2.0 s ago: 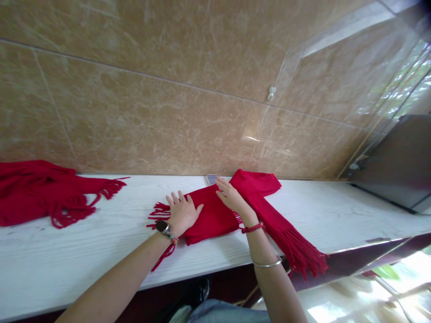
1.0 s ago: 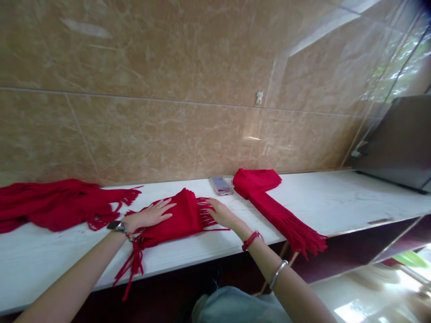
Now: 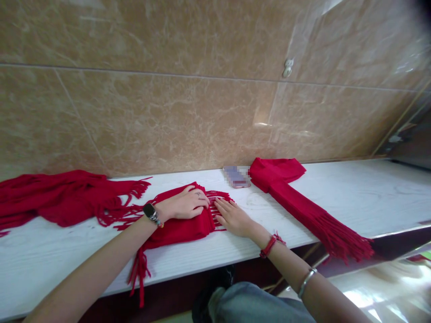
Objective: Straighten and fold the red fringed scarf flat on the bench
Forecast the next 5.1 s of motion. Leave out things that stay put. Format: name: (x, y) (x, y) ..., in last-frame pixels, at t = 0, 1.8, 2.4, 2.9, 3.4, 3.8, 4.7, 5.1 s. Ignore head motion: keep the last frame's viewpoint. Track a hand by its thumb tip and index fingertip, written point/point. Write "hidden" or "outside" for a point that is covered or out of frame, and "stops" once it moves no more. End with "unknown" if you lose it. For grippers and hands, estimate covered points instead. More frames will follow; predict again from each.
red fringed scarf: (182, 224) (177, 230) (180, 224) (158, 229) (152, 237) (145, 241) (198, 216) (198, 216)
red fringed scarf: (291, 197) (291, 197) (291, 197) (291, 197) (291, 197) (291, 197) (294, 184) (302, 182)
right hand: (216, 216)/(213, 203) (248, 215)/(245, 200) (215, 211)/(215, 198) (219, 213)/(217, 200) (238, 214)/(234, 201) (239, 206)/(236, 195) (278, 193)/(280, 181) (289, 189)/(291, 177)

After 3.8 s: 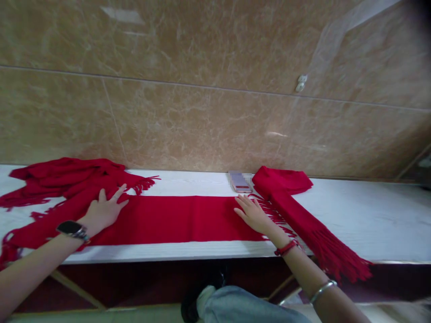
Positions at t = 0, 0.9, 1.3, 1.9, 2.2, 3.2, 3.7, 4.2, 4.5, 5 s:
red fringed scarf: (152, 220) (197, 208) (197, 208) (197, 208) (197, 208) (164, 225) (176, 218) (150, 223) (143, 227) (139, 216)
red fringed scarf: (291, 208) (297, 195) (307, 194) (318, 199) (312, 205) stops
right hand: (238, 208)/(237, 198) (279, 203)/(283, 191) (291, 200)/(295, 189) (288, 197)/(293, 190) (229, 208)/(228, 195) (238, 214)/(236, 203) (241, 211)/(238, 204) (215, 217)/(213, 206) (219, 215)/(216, 205) (219, 215)/(215, 206)

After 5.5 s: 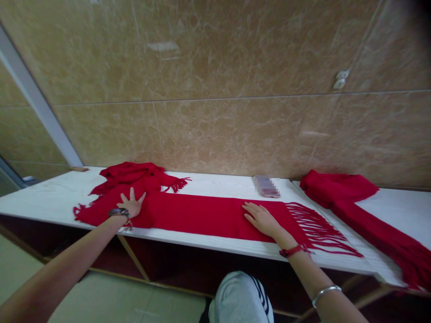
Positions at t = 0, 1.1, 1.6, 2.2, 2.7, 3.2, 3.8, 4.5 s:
red fringed scarf: (185, 214) (195, 217) (188, 214) (188, 211) (187, 209) (184, 217) stops
left hand: (141, 196)/(145, 190) (197, 200)/(199, 195) (190, 197)/(190, 198) (181, 196)/(182, 195) (177, 191)/(174, 190) (161, 219)/(160, 220) (180, 217)/(178, 219) (242, 230)/(246, 218)
right hand: (245, 215)/(241, 207) (271, 207)/(265, 201) (278, 206)/(272, 203) (290, 203)/(287, 202) (298, 201)/(294, 202) (322, 236)/(308, 234) (317, 238)/(305, 237) (252, 229)/(248, 216)

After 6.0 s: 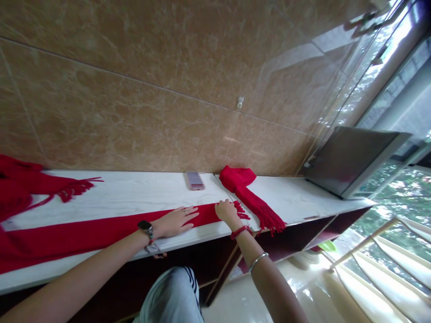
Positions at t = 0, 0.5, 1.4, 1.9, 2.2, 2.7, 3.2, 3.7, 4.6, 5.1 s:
red fringed scarf: (101, 233) (98, 233) (104, 230) (102, 232) (101, 233) (96, 233) (83, 237) (62, 240) (57, 240) (61, 236)
left hand: (195, 224)/(201, 214) (195, 224)/(201, 215) (194, 222)/(200, 214) (194, 222)/(201, 214) (195, 222)/(200, 214) (192, 215)/(197, 208) (185, 213)/(186, 205) (124, 222)/(128, 210) (147, 234)/(161, 229) (132, 230)/(159, 227)

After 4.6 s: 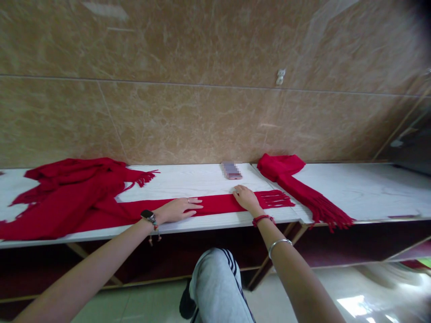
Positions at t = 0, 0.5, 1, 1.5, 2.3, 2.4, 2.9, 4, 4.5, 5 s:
left hand: (196, 212)/(205, 209) (184, 208)/(204, 208) (173, 218)/(201, 214) (182, 220)/(201, 217) (212, 212)/(219, 202) (212, 211)/(216, 199) (212, 212)/(214, 199) stops
right hand: (235, 192)/(234, 189) (235, 192)/(234, 189) (235, 192)/(234, 190) (235, 192)/(234, 190) (237, 190)/(234, 186) (233, 190)/(230, 184) (240, 196)/(237, 190) (232, 200)/(228, 194) (235, 196)/(234, 186) (251, 198)/(246, 192)

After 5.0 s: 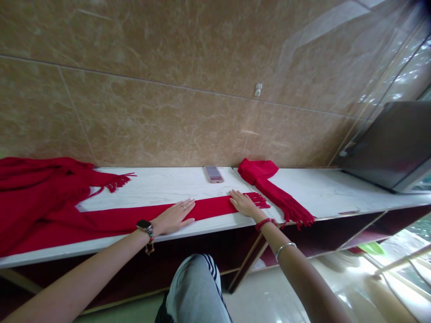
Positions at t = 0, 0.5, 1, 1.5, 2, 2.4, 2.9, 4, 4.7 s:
red fringed scarf: (118, 221) (119, 221) (147, 221) (159, 212) (131, 217) (129, 215) (126, 218) (134, 217) (132, 218)
left hand: (195, 220)/(196, 205) (196, 221)/(197, 205) (142, 221)/(150, 209) (150, 211)/(156, 202) (86, 219)/(102, 209) (75, 220)/(84, 216) (78, 235)/(101, 227) (117, 215)/(132, 214) (99, 224)/(105, 211)
right hand: (232, 202)/(227, 196) (224, 199)/(221, 191) (208, 208)/(204, 200) (218, 203)/(214, 196) (161, 219)/(156, 208) (166, 216)/(152, 211) (163, 218)/(148, 218) (160, 221)/(150, 217) (158, 223)/(154, 210)

